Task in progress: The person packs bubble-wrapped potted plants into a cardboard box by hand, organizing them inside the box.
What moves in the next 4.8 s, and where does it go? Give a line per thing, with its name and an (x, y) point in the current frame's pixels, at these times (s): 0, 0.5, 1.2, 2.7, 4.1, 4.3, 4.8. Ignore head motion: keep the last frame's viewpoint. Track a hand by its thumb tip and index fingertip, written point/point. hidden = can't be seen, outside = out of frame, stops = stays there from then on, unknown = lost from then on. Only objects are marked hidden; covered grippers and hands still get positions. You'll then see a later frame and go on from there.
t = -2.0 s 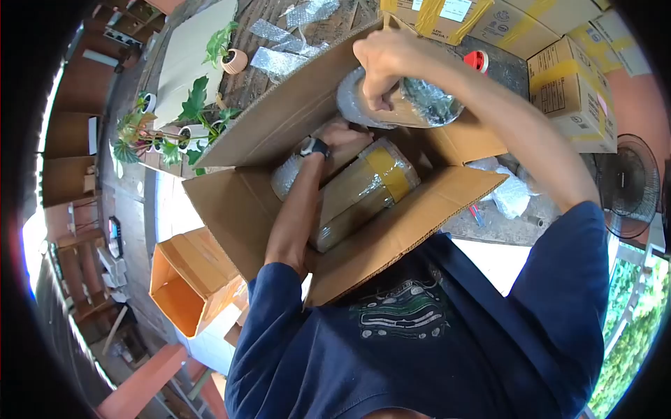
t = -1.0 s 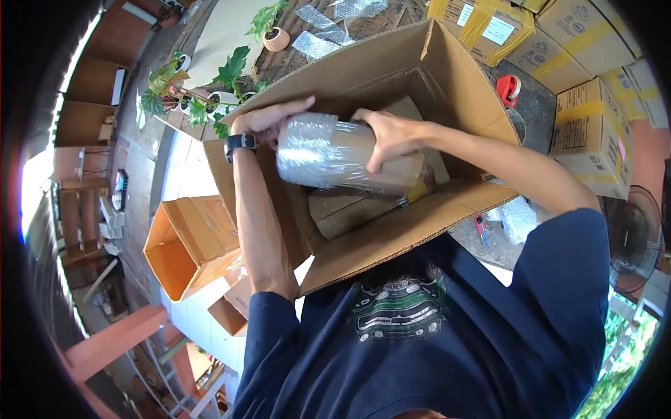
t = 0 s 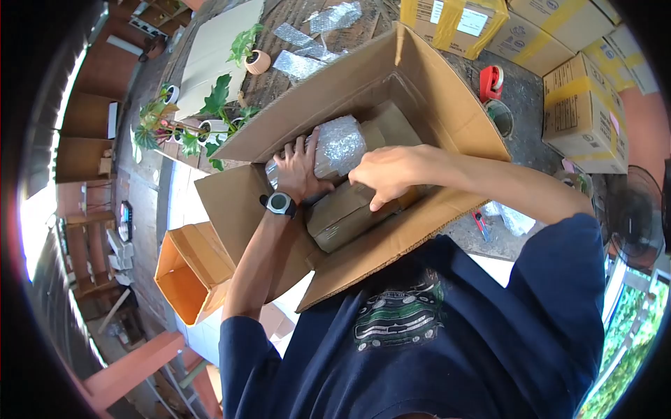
wrapped plant in slim yellow-taped cardboard sleeve: hidden (600, 185) (562, 194) (349, 205) (346, 202) stops
oval bubble-wrapped bundle: (516, 219) (516, 219) (516, 219) (584, 173) (435, 136) stops
round bubble-wrapped bundle: (495, 185) (495, 185) (495, 185) (495, 185) (514, 177) (575, 168) (391, 121)
left hand: (326, 183)/(312, 128) (328, 165)/(307, 119) (377, 145)/(383, 105) (303, 241)/(330, 183) (302, 241)/(321, 180) stops
right hand: (380, 210)/(361, 183) (539, 207)/(544, 162) (549, 191)/(575, 204) (570, 191)/(570, 160) (503, 190)/(527, 163) (582, 186)/(575, 154) (409, 109)/(400, 98)

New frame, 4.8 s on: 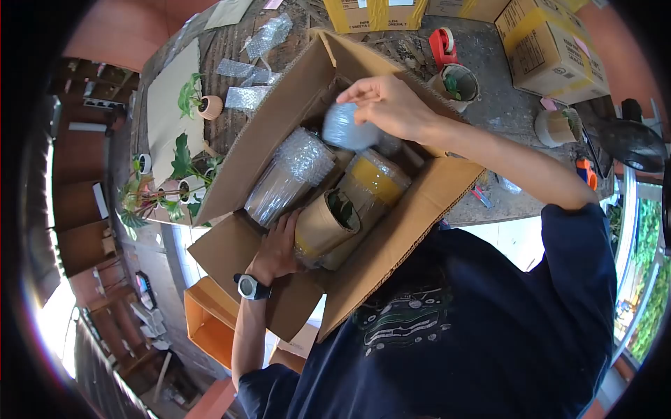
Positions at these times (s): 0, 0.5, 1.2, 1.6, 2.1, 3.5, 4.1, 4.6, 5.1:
wrapped plant in slim yellow-taped cardboard sleeve: (326, 224) (324, 226) (327, 221) (324, 220) (318, 221) (305, 228) (307, 224) (301, 234) (292, 249)
small pinkish bubble-wrapped bundle: (508, 184) (508, 184) (539, 140) (399, 146) (402, 156) (408, 160) stops
cardboard-sleeved plant with wide bubble-wrapped pot: (454, 87) (454, 87) (454, 87) (454, 87) hidden hidden (450, 82) (524, 36) (358, 149)
left hand: (303, 270)/(300, 208) (305, 269)/(300, 207) (315, 258)/(304, 197) (314, 259)/(298, 201) (315, 261)/(295, 202) (330, 233)/(301, 178) (350, 220)/(323, 164) (359, 201)/(335, 159) (349, 128)/(323, 116)
right hand: (353, 116)/(343, 105) (503, 95)/(487, 56) (565, 156)/(528, 102) (411, 154)/(412, 145) (412, 147)/(405, 144) (363, 208)/(341, 187) (460, 108)/(443, 62) (550, 68)/outside (384, 215)/(357, 168)

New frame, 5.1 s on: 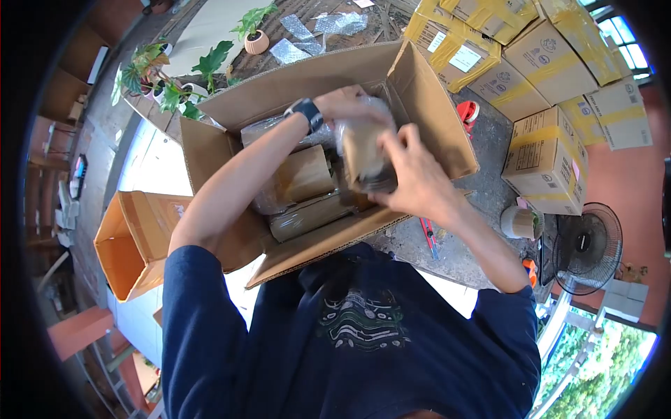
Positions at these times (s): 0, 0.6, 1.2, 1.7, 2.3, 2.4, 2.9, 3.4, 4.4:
cardboard-sleeved plant with wide bubble-wrapped pot: (367, 145) (369, 154) (381, 124) (371, 123) (384, 109) (383, 105) (363, 122) (367, 120) (376, 119)
left hand: (385, 118)/(362, 102) (385, 138)/(361, 118) (393, 87)/(370, 83) (376, 88)/(361, 83) (351, 77)/(359, 103) (345, 97)/(357, 113) (351, 139)/(374, 151) (383, 158)/(369, 97) (379, 166)/(380, 105)
right hand: (379, 195)/(382, 144) (371, 196)/(397, 186) (378, 152)/(407, 141) (369, 148)/(382, 127) (407, 96)/(411, 64) (401, 72)/(422, 34) (350, 139)/(367, 96) (361, 141)/(361, 104) (379, 150)/(373, 122)

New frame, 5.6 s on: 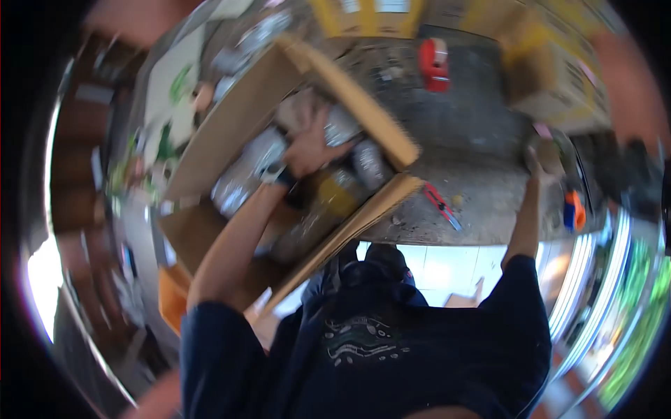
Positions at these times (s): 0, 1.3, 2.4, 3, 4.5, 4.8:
wrapped plant in slim yellow-taped cardboard sleeve: hidden (251, 226) (251, 220) (252, 218) (250, 210) (253, 211)
cardboard-sleeved plant with wide bubble-wrapped pot: (320, 117) (304, 136) stops
wrapped plant in broad yellow-taped cardboard sleeve: (545, 156) (290, 243) (297, 235) (297, 239) (286, 254) (288, 257)
left hand: (349, 149)/(328, 103) (273, 240)/(262, 181) (266, 235)/(256, 181) (274, 235)/(265, 181) (266, 231)/(269, 194) (265, 230)/(270, 195)
right hand: (531, 154)/(558, 163) (314, 243)/(286, 215) (309, 255)/(278, 226) (322, 244)/(287, 209) (299, 259)/(286, 226) (300, 265)/(282, 229)

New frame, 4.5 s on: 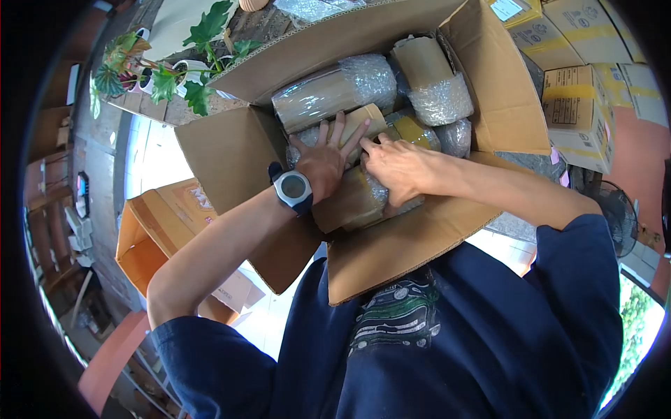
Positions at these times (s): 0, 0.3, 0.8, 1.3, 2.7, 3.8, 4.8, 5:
large open cardboard box: (367, 141) (367, 141) (367, 141) (367, 141) (372, 131) (394, 122) (406, 109) (388, 113)
wrapped plant in slim yellow-taped cardboard sleeve: (341, 134) (344, 136) (347, 137) (363, 109) stops
cardboard-sleeved plant with wide bubble-wrapped pot: (432, 81) (432, 81) (432, 81) (444, 79) (434, 78) (434, 78) (443, 76) (425, 101)
wrapped plant in broad yellow-taped cardboard sleeve: (356, 199) (356, 203) (349, 202) (402, 186) (377, 166) stops
left hand: (341, 165)/(366, 122) (340, 164)/(367, 125) (336, 174)/(365, 125) (441, 195)/(438, 137) (270, 163)/(277, 153) (368, 86)/(370, 47) (449, 95)/(438, 24) (434, 95)/(429, 32)
right hand: (395, 207)/(382, 165) (389, 214)/(378, 168) (366, 205)/(370, 177) (484, 125)/(482, 72) (523, 98)/(499, 89) (486, 40)/outside (510, 45)/(493, 3) (424, 51)/(428, 11)

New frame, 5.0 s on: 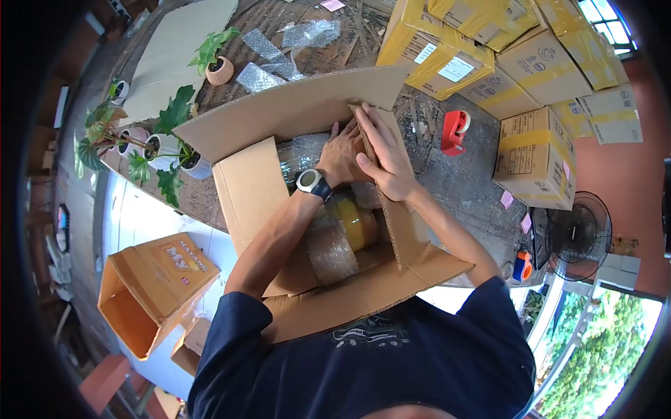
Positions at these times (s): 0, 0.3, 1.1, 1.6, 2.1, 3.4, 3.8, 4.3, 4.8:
large open cardboard box: (330, 209) (324, 209) (317, 210) (317, 217) (321, 218) (312, 224) stops
cardboard-sleeved plant with wide bubble-wrapped pot: (367, 191) hidden hidden hidden hidden (383, 165) (369, 163) (372, 176) (379, 184)
wrapped plant in broad yellow-taped cardboard sleeve: (330, 252) (330, 252) (330, 252) (330, 252) (330, 252) (330, 252) (330, 252) (330, 252) (302, 262)
left hand: (376, 184)/(372, 119) (332, 183)/(325, 155) (329, 221)/(278, 172) (339, 235)/(286, 187) (344, 235)/(305, 187) (232, 264)/(228, 220) (232, 261)/(227, 223) (228, 241)/(225, 222) (277, 282)/(280, 251)
right hand: (357, 157)/(363, 110) (361, 181)/(363, 135) (341, 181)/(341, 142) (343, 183)/(344, 143) (348, 192)/(354, 135) (369, 170)/(379, 139) (359, 180)/(382, 127) (350, 173)/(387, 123) (336, 288)/(316, 231)

